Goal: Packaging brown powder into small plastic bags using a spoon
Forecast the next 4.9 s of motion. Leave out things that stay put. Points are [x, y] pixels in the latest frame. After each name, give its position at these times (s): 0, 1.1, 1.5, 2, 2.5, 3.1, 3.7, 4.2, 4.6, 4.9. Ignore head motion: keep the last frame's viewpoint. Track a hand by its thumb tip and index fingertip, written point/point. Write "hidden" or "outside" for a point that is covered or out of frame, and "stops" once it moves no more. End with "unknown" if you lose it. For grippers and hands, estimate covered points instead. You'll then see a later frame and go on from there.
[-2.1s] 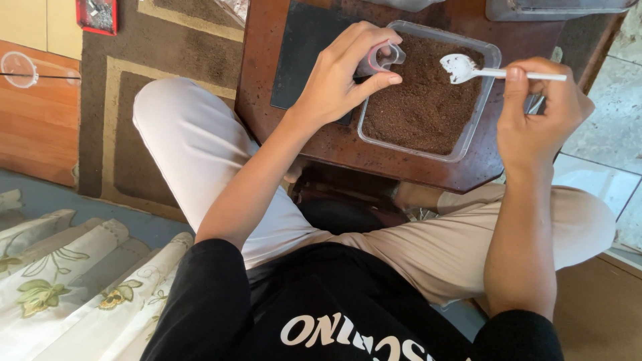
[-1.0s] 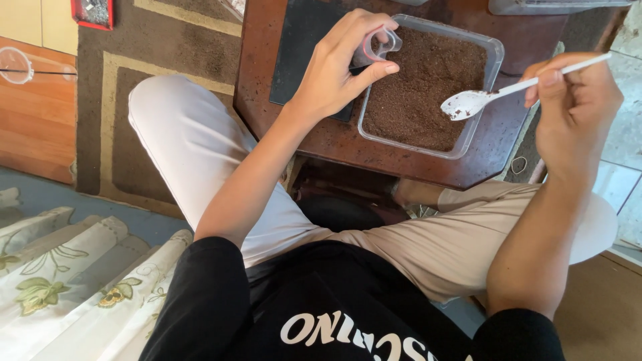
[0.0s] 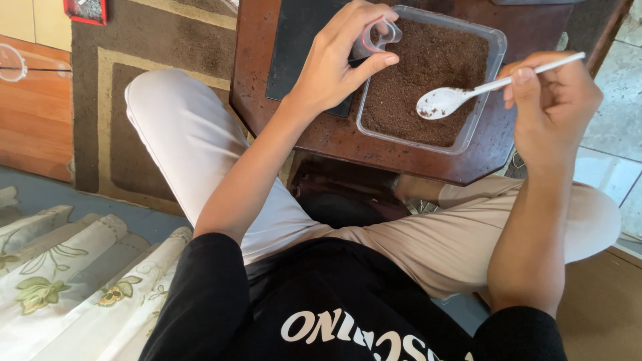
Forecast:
white plastic spoon: [499, 84] [489, 90] [482, 95] [469, 106] [457, 111] [486, 80] [526, 56] [500, 63] [492, 71] [474, 98]
small clear zip bag: [375, 38] [378, 39] [377, 39] [378, 39] [378, 40] [376, 37] [380, 39] [397, 60] [386, 43] [362, 32]
left hand: [396, 57]/[394, 21] [397, 57]/[396, 26] [395, 57]/[394, 25] [397, 60]/[394, 26] [395, 59]/[396, 22] [393, 59]/[396, 18] [399, 59]/[398, 27] [422, 85]/[410, 42] [409, 68]/[401, 22] [383, 48]/[373, 10]
right hand: [520, 63]/[517, 69] [509, 76]/[504, 78] [501, 84]/[496, 85] [482, 100]/[478, 99] [470, 102]/[464, 104] [513, 55]/[509, 63] [574, 34]/[565, 49] [544, 59]/[536, 59] [538, 80]/[528, 78] [495, 84]/[486, 85]

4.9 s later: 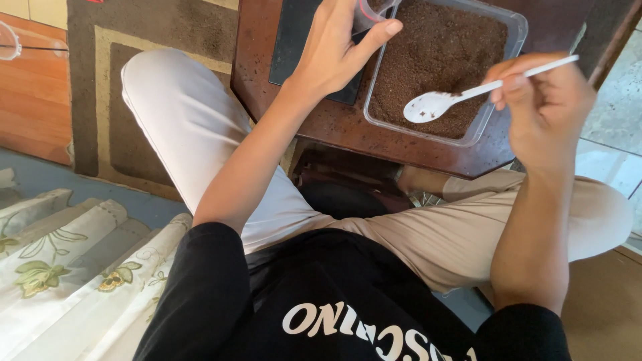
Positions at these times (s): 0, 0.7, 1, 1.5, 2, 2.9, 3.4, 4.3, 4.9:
white plastic spoon: [488, 88] [469, 91] [503, 67] [488, 72] [469, 77] [443, 80] [465, 67] [463, 81] [490, 79]
small clear zip bag: [371, 13] [372, 14] [372, 15] [378, 17] [378, 16] [381, 18] [379, 15] [404, 40] [382, 18]
left hand: [393, 31]/outside [392, 32]/outside [393, 34]/outside [397, 35]/[387, 7] [397, 34]/[383, 15] [400, 37]/[378, 26] [398, 31]/[378, 22] [430, 71]/[424, 16] [410, 35]/[389, 17]
right hand: [512, 73]/[502, 74] [491, 74]/[483, 79] [537, 41]/[529, 49] [517, 51]/[512, 57] [491, 59]/[484, 65] [461, 62]/[458, 70] [493, 41]/[491, 53] [495, 98]/[479, 106] [520, 67]/[505, 68]

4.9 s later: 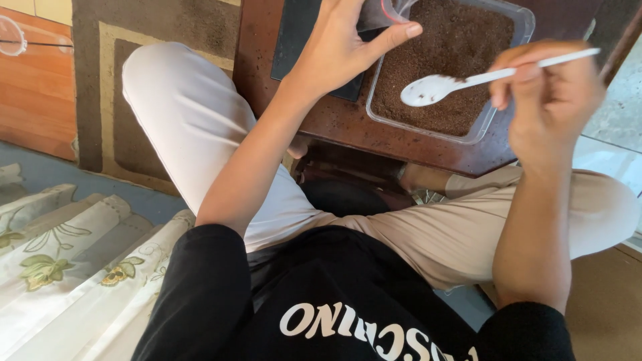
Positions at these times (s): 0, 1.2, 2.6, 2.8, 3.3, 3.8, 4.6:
white plastic spoon: [496, 75] [443, 93] [481, 52] [522, 39] [458, 66] [482, 85] [448, 89]
small clear zip bag: [386, 13] [371, 15] [377, 17] [381, 18] [395, 31] [370, 18] [365, 18]
left hand: [415, 30]/[393, 12] [399, 26]/[381, 19] [402, 32]/[378, 24] [407, 37]/[379, 29] [421, 55]/[410, 2] [398, 29]/[382, 20] [390, 27]/[377, 20]
right hand: [527, 64]/[512, 64] [461, 80]/[457, 86] [517, 22]/[510, 36] [588, 15]/[572, 24] [503, 81]/[493, 85] [512, 75]/[503, 79] [473, 71]/[467, 79]

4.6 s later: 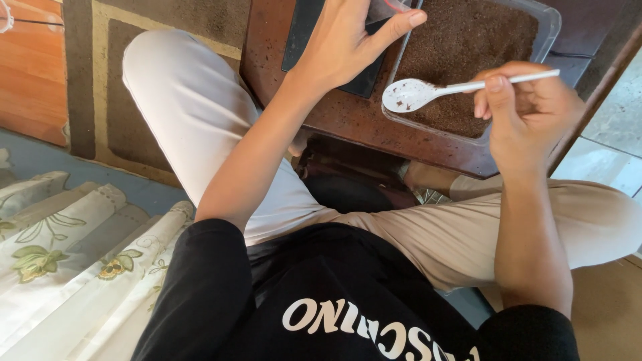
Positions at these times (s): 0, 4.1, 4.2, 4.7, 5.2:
white plastic spoon: [467, 87] [503, 65] stops
small clear zip bag: [388, 9] [388, 12] [388, 11] [370, 13] outside
left hand: [415, 19]/[399, 12] [418, 21]/[400, 17] [418, 22]/[397, 20] [404, 19]/[377, 17] [391, 5]/outside

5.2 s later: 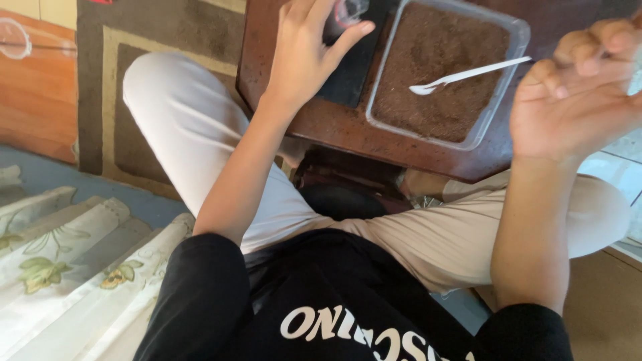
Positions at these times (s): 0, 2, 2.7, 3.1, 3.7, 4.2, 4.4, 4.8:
white plastic spoon: [468, 73] [468, 73] [468, 73] [468, 73] [501, 73] [525, 67] [508, 68] [541, 58]
small clear zip bag: [343, 18] [338, 33] [337, 25] [327, 9] outside outside outside [311, 2]
left hand: [368, 27]/[347, 10] [350, 63]/[531, 48] [358, 60]/outside [348, 18]/outside outside outside outside [327, 10]/outside
right hand: [641, 64]/[617, 48] [518, 109]/outside [640, 55]/outside [498, 80]/[520, 20] [523, 54]/[519, 55] [555, 52]/[550, 32] [537, 56]/[532, 35] [590, 39]/[589, 20]

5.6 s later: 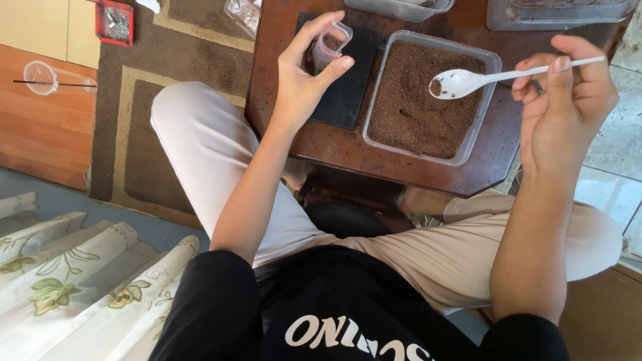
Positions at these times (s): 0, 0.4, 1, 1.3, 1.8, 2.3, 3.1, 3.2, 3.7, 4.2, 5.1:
white plastic spoon: [514, 74] [516, 72] [422, 106] [484, 81] [464, 92] [510, 77] [412, 117] [442, 103] [471, 85] [484, 79] [507, 72]
small clear zip bag: [329, 47] [352, 65] [372, 84] [357, 69] [350, 62] [357, 68] [371, 83] [365, 79] [346, 57] [351, 62] [365, 76]
left hand: [350, 58]/[340, 18] [377, 83]/[367, 37] [399, 104]/[391, 57] [383, 87]/[371, 43] [374, 76]/[361, 36] [383, 86]/[370, 44] [397, 105]/[388, 61] [395, 102]/[384, 57] [358, 70]/[354, 39] [370, 79]/[361, 38] [390, 99]/[380, 56]
right hand: [556, 56]/[554, 45] [563, 54]/[559, 43] [450, 108]/[437, 111] [527, 83]/[532, 62] [488, 84]/[490, 71] [556, 61]/[562, 50] [443, 132]/[433, 135] [481, 119]/[468, 112] [507, 72]/[508, 64] [522, 63]/[524, 55] [558, 56]/[560, 52]

